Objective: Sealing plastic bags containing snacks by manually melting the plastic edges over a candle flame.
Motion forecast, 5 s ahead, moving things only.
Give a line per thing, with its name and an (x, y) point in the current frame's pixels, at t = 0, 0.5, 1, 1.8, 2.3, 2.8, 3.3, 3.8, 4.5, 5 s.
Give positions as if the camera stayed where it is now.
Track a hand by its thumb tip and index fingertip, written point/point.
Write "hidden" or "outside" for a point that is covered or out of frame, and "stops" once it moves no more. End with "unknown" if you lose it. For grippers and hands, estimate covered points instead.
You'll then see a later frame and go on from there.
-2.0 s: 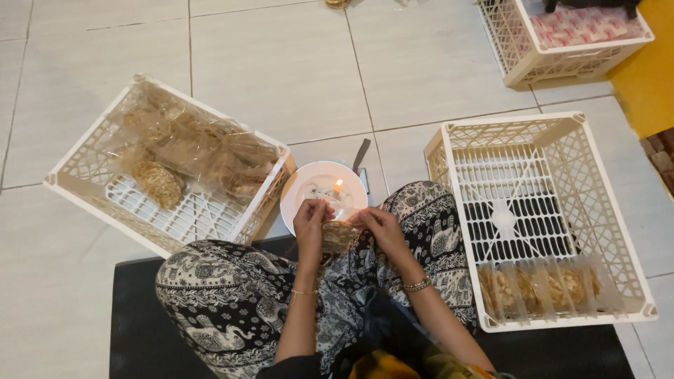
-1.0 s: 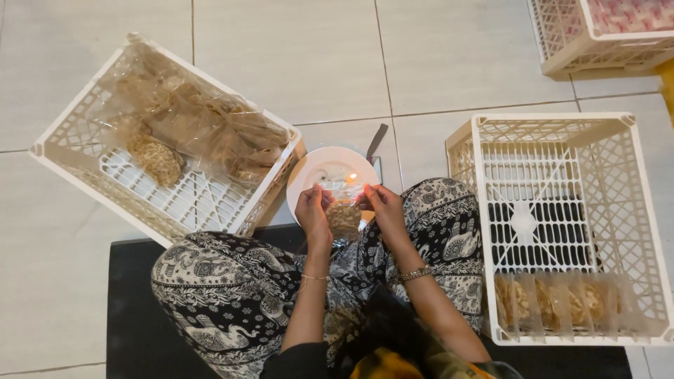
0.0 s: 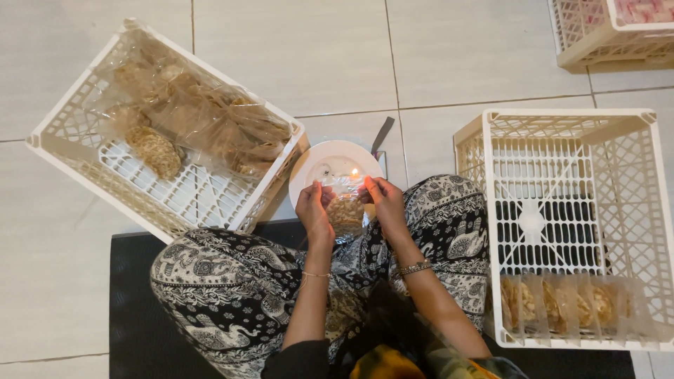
clear bag of round crackers: (345, 211) (343, 209) (340, 211) (337, 213) (335, 213) (337, 214) (339, 215) (344, 217) (355, 226) (392, 218)
left hand: (313, 183)/(320, 186) (310, 182)/(316, 185) (305, 184)/(312, 186) (301, 186)/(307, 188) (301, 186)/(306, 190) (304, 186)/(310, 190) (311, 187)/(316, 192) (322, 186)/(326, 191) (359, 198)/(359, 205) (347, 194)/(352, 192)
right hand: (369, 179)/(361, 188) (365, 179)/(357, 188) (361, 180)/(353, 188) (356, 184)/(348, 190) (355, 185)/(347, 191) (356, 184)/(349, 191) (361, 184)/(357, 188) (349, 196)/(350, 193) (347, 240)/(365, 231) (410, 218)/(402, 202)

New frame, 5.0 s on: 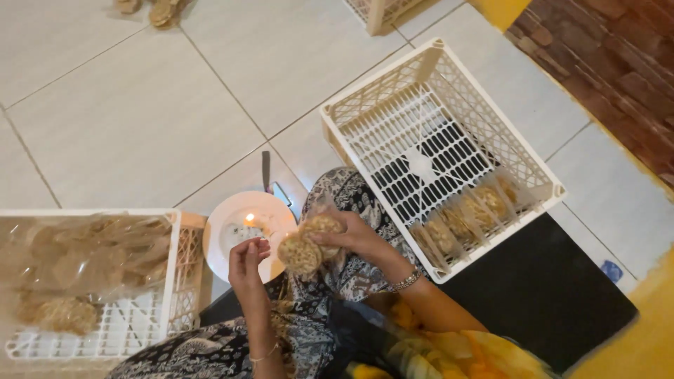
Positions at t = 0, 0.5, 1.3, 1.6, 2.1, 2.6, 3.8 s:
clear bag of round crackers: (312, 242) (328, 247) (556, 170) (524, 186) (521, 194) stops
left hand: (253, 247)/(259, 241) (319, 259)/(310, 236) (300, 252)/(300, 242) (299, 252)/(299, 243) (302, 255)/(302, 245) (303, 252)/(302, 243) (294, 252)/(293, 244)
right hand: (316, 238)/(310, 225) (345, 248)/(329, 225) (552, 180)/(571, 160) (534, 192)/(538, 187) (534, 194)/(533, 197) (465, 177)/(470, 187) (418, 230)/(422, 238)

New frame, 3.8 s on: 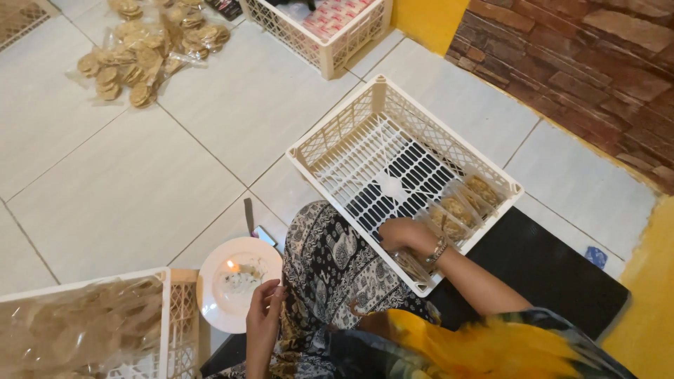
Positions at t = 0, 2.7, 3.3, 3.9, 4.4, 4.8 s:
clear bag of round crackers: hidden (51, 378) outside (228, 328) (212, 337) (217, 326)
left hand: (281, 292)/(280, 284) (88, 364)/(44, 365) (48, 363)/(10, 352) (244, 323)/(230, 303) (233, 326)/(218, 304) (243, 326)/(229, 304)
right hand: (395, 244)/(400, 251) (313, 260)/(306, 256) (284, 277)/(277, 273) (282, 270)/(279, 273) (276, 292)/(278, 283) (278, 264)/(270, 261)

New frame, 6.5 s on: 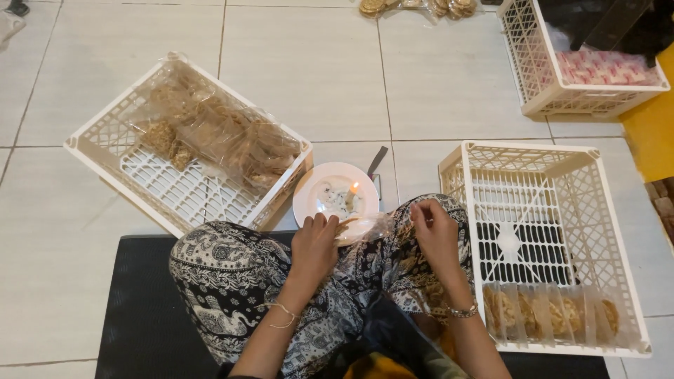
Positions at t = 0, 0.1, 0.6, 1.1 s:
clear bag of round crackers: (356, 228) (357, 229) (362, 231) (364, 254)
left hand: (332, 245)/(334, 225) (333, 246)/(335, 225) (339, 250)/(342, 230) (351, 274)/(352, 245)
right hand: (411, 205)/(409, 212) (403, 207)/(404, 209) (403, 209)/(393, 223) (393, 231)/(383, 215)

